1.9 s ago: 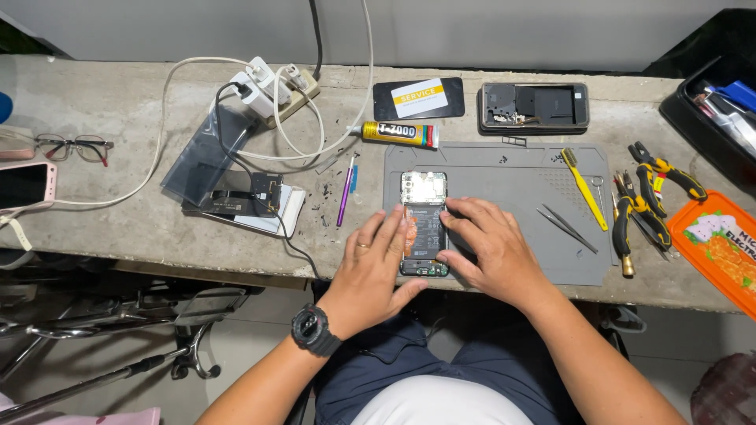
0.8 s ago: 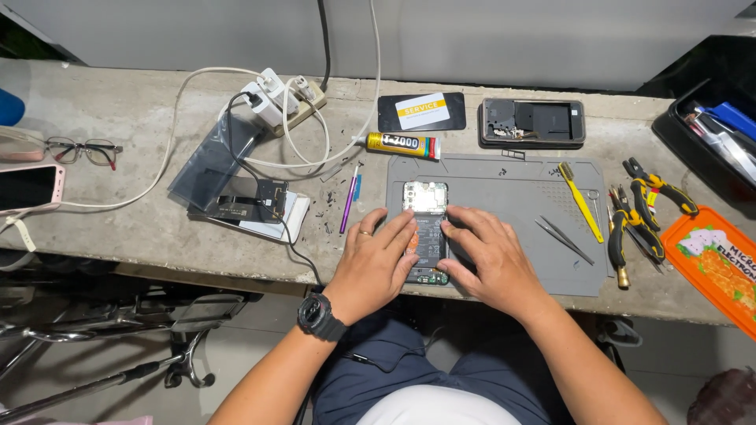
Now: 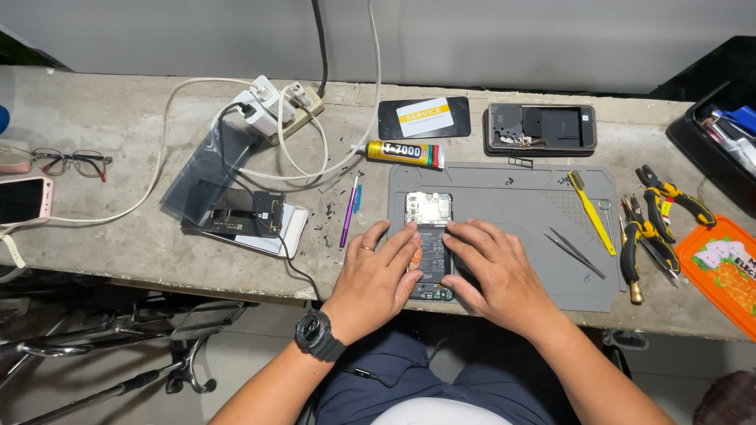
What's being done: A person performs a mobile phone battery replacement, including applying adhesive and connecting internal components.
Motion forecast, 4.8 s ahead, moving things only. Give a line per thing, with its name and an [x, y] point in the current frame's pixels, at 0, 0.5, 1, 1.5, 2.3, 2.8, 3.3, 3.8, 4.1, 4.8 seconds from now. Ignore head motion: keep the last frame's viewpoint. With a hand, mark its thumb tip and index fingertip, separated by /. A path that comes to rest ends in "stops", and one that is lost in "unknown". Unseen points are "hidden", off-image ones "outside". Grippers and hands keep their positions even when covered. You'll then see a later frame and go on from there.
left hand: [420, 274]/[418, 239] [422, 275]/[418, 239] [420, 275]/[418, 239] [421, 276]/[417, 236] [418, 280]/[419, 258] [418, 272]/[416, 259] [419, 272]/[417, 255] [420, 270]/[417, 257] [421, 271]/[420, 246] [421, 271]/[417, 244]
right hand: [445, 280]/[443, 242] [445, 279]/[445, 242] [445, 275]/[446, 247] [445, 276]/[444, 254] [444, 276]/[443, 259] [443, 276]/[444, 266] [438, 273]/[441, 261] [439, 276]/[443, 259] [445, 271]/[449, 242] [444, 272]/[446, 247]

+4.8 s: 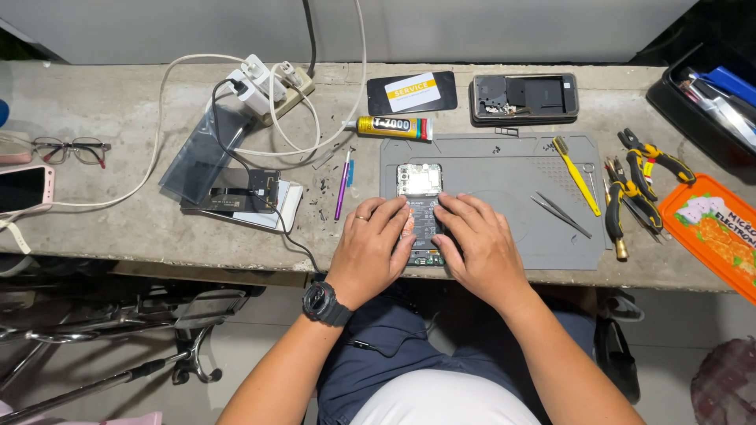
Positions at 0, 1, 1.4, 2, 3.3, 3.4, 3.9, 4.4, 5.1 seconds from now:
right hand: [435, 236]/[436, 213] [436, 237]/[437, 219] [434, 238]/[435, 216] [437, 185]/[422, 179] [455, 204]/[425, 193] [452, 208]/[421, 197] [461, 200]/[432, 192] [457, 206]/[426, 196] [461, 205]/[424, 191]

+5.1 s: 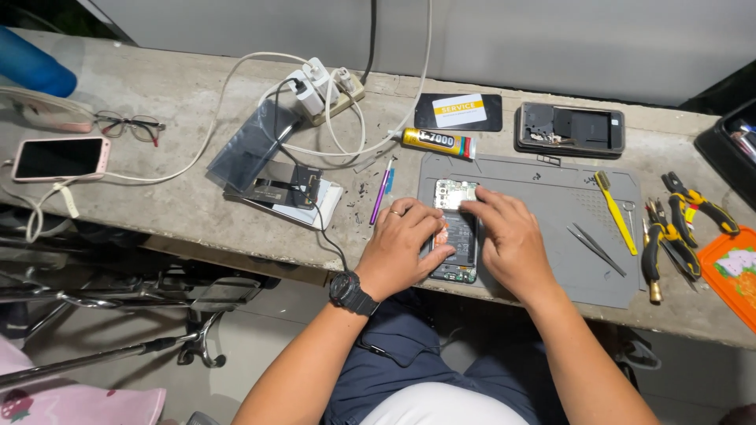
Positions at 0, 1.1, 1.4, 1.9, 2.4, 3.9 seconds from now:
left hand: [450, 250]/[441, 230] [446, 241]/[443, 216] [447, 241]/[444, 219] [443, 241]/[442, 218] [448, 248]/[445, 220] [461, 271]/[453, 246]
right hand: [497, 226]/[462, 207] [480, 227]/[478, 207] [481, 227]/[479, 208] [494, 241]/[485, 233] [483, 246]/[473, 236] [476, 256]/[476, 239]

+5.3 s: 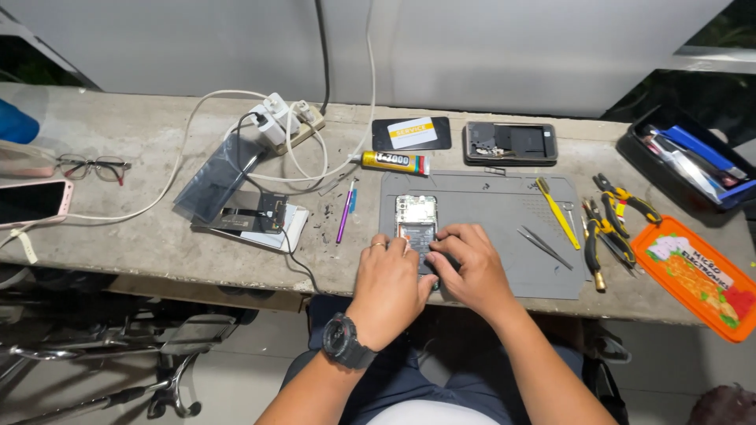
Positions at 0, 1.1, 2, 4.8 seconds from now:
black phone midframe: [510, 142] [510, 142] [509, 142] [419, 251]
left hand: [430, 282]/[412, 262] [395, 235]/[395, 222] [428, 251]/[429, 250] [419, 257]/[429, 254]
right hand: [431, 254]/[433, 249] [543, 171]/[536, 159] [528, 164]/[525, 152] outside

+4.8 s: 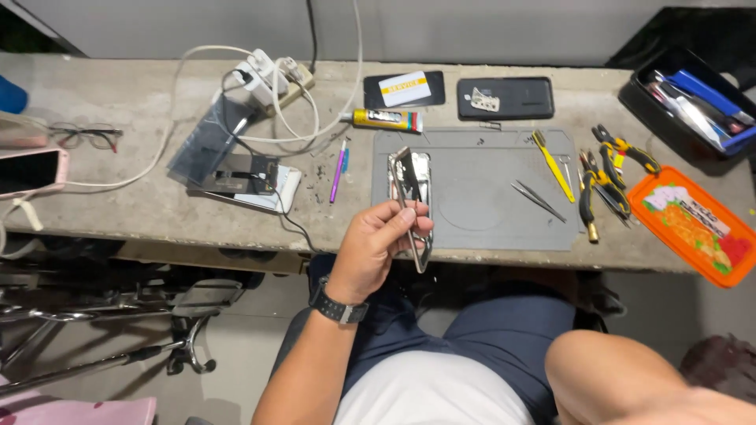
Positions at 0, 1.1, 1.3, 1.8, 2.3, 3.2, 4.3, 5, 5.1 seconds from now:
black phone midframe: [412, 207] [426, 200] [428, 200] [430, 201] [424, 200] [412, 200] stops
left hand: [412, 213]/[423, 210] [397, 195]/[408, 193] [399, 198]/[409, 193] [410, 214]/[406, 196] [403, 220]/[401, 206] [391, 220]/[387, 206] [393, 213]/[386, 197] [399, 212]/[399, 195] [400, 212]/[398, 195]
right hand: outside/[559, 403] [450, 172]/[445, 156] [453, 174]/[447, 160] [456, 179]/[453, 167] [444, 173]/[449, 154] [425, 184]/[420, 169] [426, 194]/[404, 188] [435, 192]/[408, 187] [434, 192]/[408, 187]

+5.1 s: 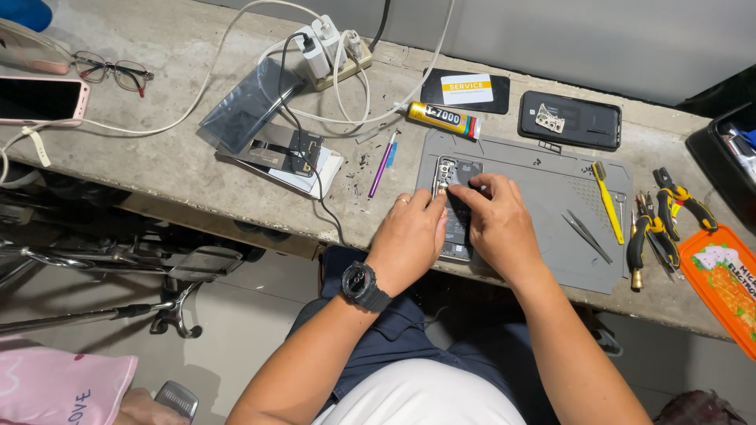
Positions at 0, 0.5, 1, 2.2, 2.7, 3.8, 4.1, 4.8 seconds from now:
metal tweezers: [587, 236] [587, 236] [587, 236] [525, 195] [486, 185] [477, 183] stops
right hand: [480, 202]/[453, 192] [483, 197]/[459, 185] [531, 205]/[524, 195] [507, 188]/[493, 177] [468, 186]/[474, 173] [461, 182]/[464, 178] stops

